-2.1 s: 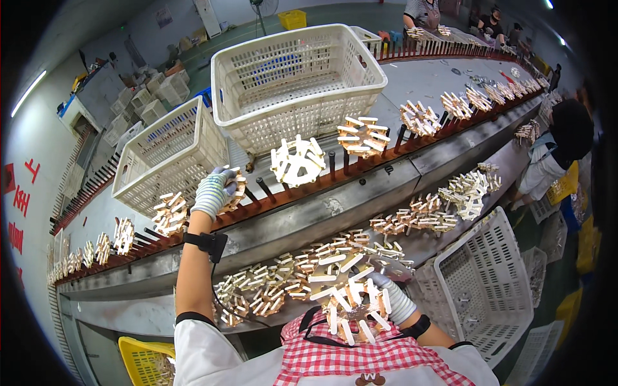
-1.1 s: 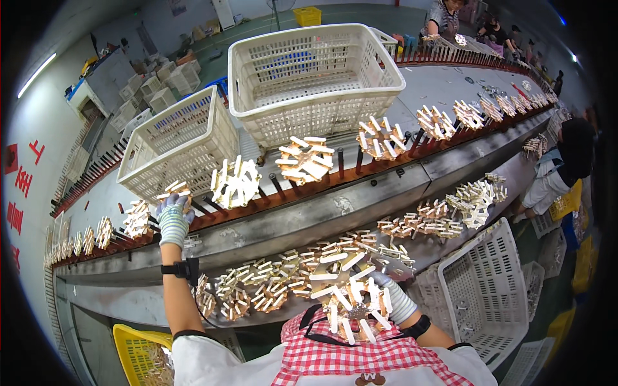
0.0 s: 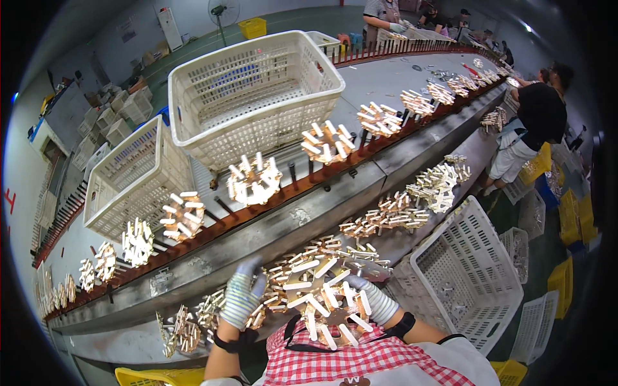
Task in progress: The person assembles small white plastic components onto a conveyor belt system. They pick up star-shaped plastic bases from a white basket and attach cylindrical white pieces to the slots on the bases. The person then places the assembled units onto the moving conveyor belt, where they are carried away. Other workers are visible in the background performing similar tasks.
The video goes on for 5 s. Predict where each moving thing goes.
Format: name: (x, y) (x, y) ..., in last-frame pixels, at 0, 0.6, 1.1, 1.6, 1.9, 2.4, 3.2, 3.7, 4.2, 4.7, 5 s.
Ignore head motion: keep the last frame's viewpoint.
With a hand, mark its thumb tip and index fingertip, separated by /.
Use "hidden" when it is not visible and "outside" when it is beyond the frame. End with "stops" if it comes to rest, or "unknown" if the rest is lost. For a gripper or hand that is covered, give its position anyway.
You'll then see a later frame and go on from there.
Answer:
copper star disc with white pieces: (336, 315) (370, 298) (394, 267) (282, 329) (231, 340) (208, 351) (155, 341) (97, 346) (117, 339) (102, 334) (102, 334)
gold star disc with white pieces: (313, 280) (322, 279) (303, 289) (236, 315) (159, 347) (154, 343) (142, 338) stops
gold star disc with white pieces: hidden hidden hidden hidden hidden hidden hidden hidden (205, 322) (222, 319) (222, 322)
left hand: (262, 275)/(260, 262) (316, 308)/(319, 297) (326, 273)/(330, 270) (228, 327)/(224, 320) (172, 352)/(167, 348) (157, 339)/(154, 339) (150, 342)/(154, 334) (125, 355)/(132, 357) (135, 346)/(138, 344) (124, 335)/(123, 334) (170, 344)/(176, 334)
right hand: (349, 278)/(333, 280) (359, 269)/(343, 271) (368, 275)/(353, 281) (309, 309)/(301, 310) (235, 333)/(237, 327) (194, 351)/(201, 344) (170, 334)/(177, 336) (182, 326)/(190, 323) (196, 333)/(202, 332) (215, 335)/(218, 321) (213, 335)/(217, 320)

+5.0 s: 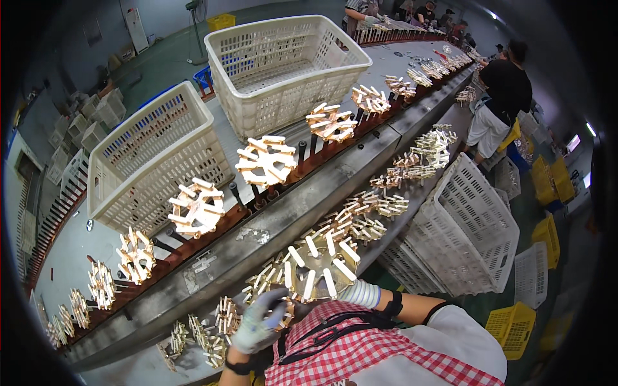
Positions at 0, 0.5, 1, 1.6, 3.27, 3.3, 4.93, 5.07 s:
gold star disc with white pieces: (321, 265) (358, 256) (422, 209) (420, 191) hidden hidden (427, 167) (427, 167)
copper star disc with white pieces: hidden hidden hidden hidden (469, 239) (469, 239) (455, 193) (448, 190)
copper star disc with white pieces: hidden hidden hidden hidden (494, 235) (491, 235) (473, 221) (482, 201)
left hand: (282, 311)/(282, 297) (354, 287)/(352, 265) (414, 221)/(414, 203) (399, 214)/(401, 200) (467, 196)/(464, 185) (468, 195)/(466, 185) (486, 172)/(485, 179) (482, 174)/(480, 180)
right hand: (315, 284)/(311, 268) (366, 268)/(357, 257) (442, 203)/(427, 201) (428, 196)/(426, 195) (486, 243)/(484, 243) (483, 245)/(480, 245) (476, 234)/(474, 233) (484, 211)/(481, 211)

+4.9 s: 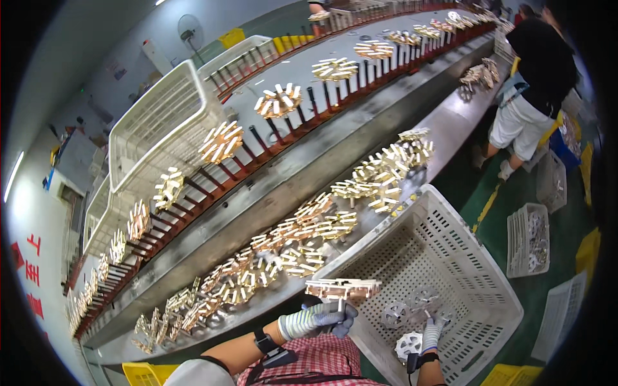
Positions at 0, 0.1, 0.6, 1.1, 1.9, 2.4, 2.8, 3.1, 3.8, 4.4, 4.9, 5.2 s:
copper star disc with white pieces: (343, 289) (328, 282) (269, 271) (235, 254) (251, 260) (251, 257) (244, 260) (251, 256) (272, 229) (262, 223) stops
copper star disc with white pieces: (425, 304) (427, 296) (308, 295) (287, 257) (339, 186) (357, 179) (348, 189) (340, 191) (337, 192) (337, 192) hidden hidden
left hand: (342, 312)/(357, 314) (330, 312)/(339, 312) (262, 303)/(282, 294) (235, 274)/(248, 266) (236, 266)/(251, 266) (241, 270)/(250, 268) (240, 274)/(251, 269) (247, 277)/(251, 269) (271, 247)/(275, 248) (257, 248)/(258, 255) (405, 308)/(398, 311) (405, 307)/(401, 299)
right hand: (427, 319)/(429, 315) (430, 309)/(433, 302) (303, 313)/(312, 291) (300, 272)/(301, 259) (347, 190)/(350, 185) (363, 175)/(365, 172) (357, 190)/(359, 187) (349, 186)/(351, 184) (341, 237)/(350, 227) (439, 328)/(436, 323) (416, 334)/(417, 333) (401, 353)/(399, 354)

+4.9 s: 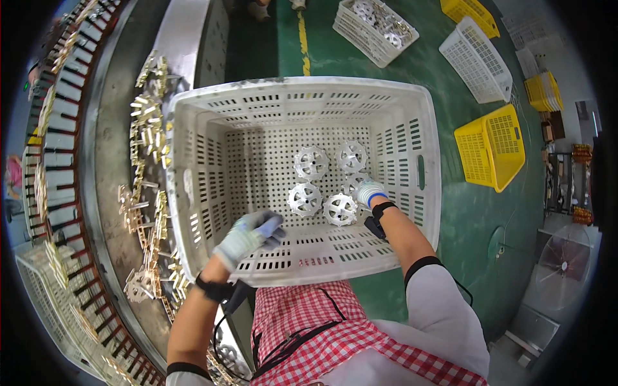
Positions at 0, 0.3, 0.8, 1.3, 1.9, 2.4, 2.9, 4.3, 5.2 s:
gold star disc with white pieces: (356, 185) (360, 188) (374, 171) (373, 152) (330, 155) (177, 292) (181, 290) (198, 264) (194, 255)
gold star disc with white pieces: (311, 162) (311, 162) (313, 173) (322, 185) (266, 148) (187, 352) (193, 368) (185, 370) (185, 378)
left hand: (278, 218)/(283, 222) (314, 186)/(305, 183) (316, 169)/(317, 172) (330, 187)/(330, 185) (253, 211)/(261, 202) outside/(202, 384) outside outside/(203, 383) (195, 385)/(200, 380)
right hand: (357, 190)/(358, 186) (370, 212)/(372, 212) (378, 178)/(374, 171) (380, 167)/(379, 163) (340, 186)/(337, 181) (195, 297)/(192, 292) (182, 306)/(183, 305) (202, 278)/(195, 265) (198, 317)/(205, 309)

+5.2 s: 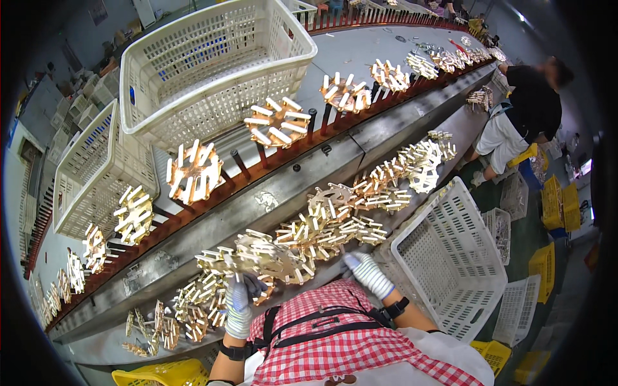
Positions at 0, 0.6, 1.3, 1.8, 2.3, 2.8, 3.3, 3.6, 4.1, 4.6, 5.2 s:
gold star disc with white pieces: (230, 262) (258, 282) (230, 258) (236, 253) (288, 251) (445, 238) hidden hidden hidden hidden hidden
gold star disc with white pieces: (272, 256) (303, 239) (281, 246) (294, 248) (314, 249) hidden hidden hidden hidden hidden hidden
copper star disc with white pieces: hidden hidden hidden hidden hidden (443, 308) (443, 307) (438, 312) (436, 321) (487, 282) (466, 314)
gold star disc with white pieces: hidden hidden hidden hidden hidden (480, 279) (439, 302) (426, 311) (434, 306) (484, 257) (495, 264)
left hand: (248, 284)/(253, 288) (265, 303)/(265, 284) (238, 273)/(241, 274) (243, 267)/(245, 272) (273, 270)/(268, 284) (465, 269)/(458, 278) (435, 308)/(427, 309) (420, 309)/(416, 306) (430, 309)/(429, 309) (473, 274)/(471, 278) (483, 284)/(483, 278)
right hand: (347, 255)/(342, 260) (321, 247)/(316, 243) (288, 249)/(289, 239) (307, 261)/(305, 247) (461, 274)/(452, 270) (449, 310)/(448, 310) (444, 314)/(445, 317) (439, 314)/(438, 319) (430, 321)/(427, 323) (477, 280)/(475, 277) (457, 302)/(450, 295)

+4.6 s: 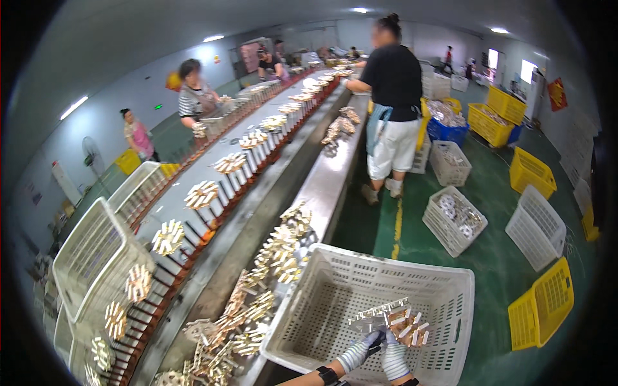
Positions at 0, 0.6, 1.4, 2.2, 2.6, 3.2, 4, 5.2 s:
white perforated plastic basket: (375, 318) (375, 318) (381, 315) (423, 320) (496, 328) (502, 363) hidden hidden
copper star disc with white pieces: (408, 328) outside (481, 337) (526, 306) hidden hidden (481, 316) (214, 336)
gold star disc with white pieces: (379, 314) (313, 368) (320, 382) outside (412, 360) (443, 344) outside (145, 357)
left hand: (377, 333)/(386, 332) (320, 383)/(335, 369) outside/(317, 375) outside (404, 368)/(401, 362) (418, 361)/(415, 358) outside (167, 371)/(172, 364)
right hand: (388, 335)/(385, 332) outside/(330, 380) (472, 335)/(464, 332) (515, 311)/(507, 315) unknown

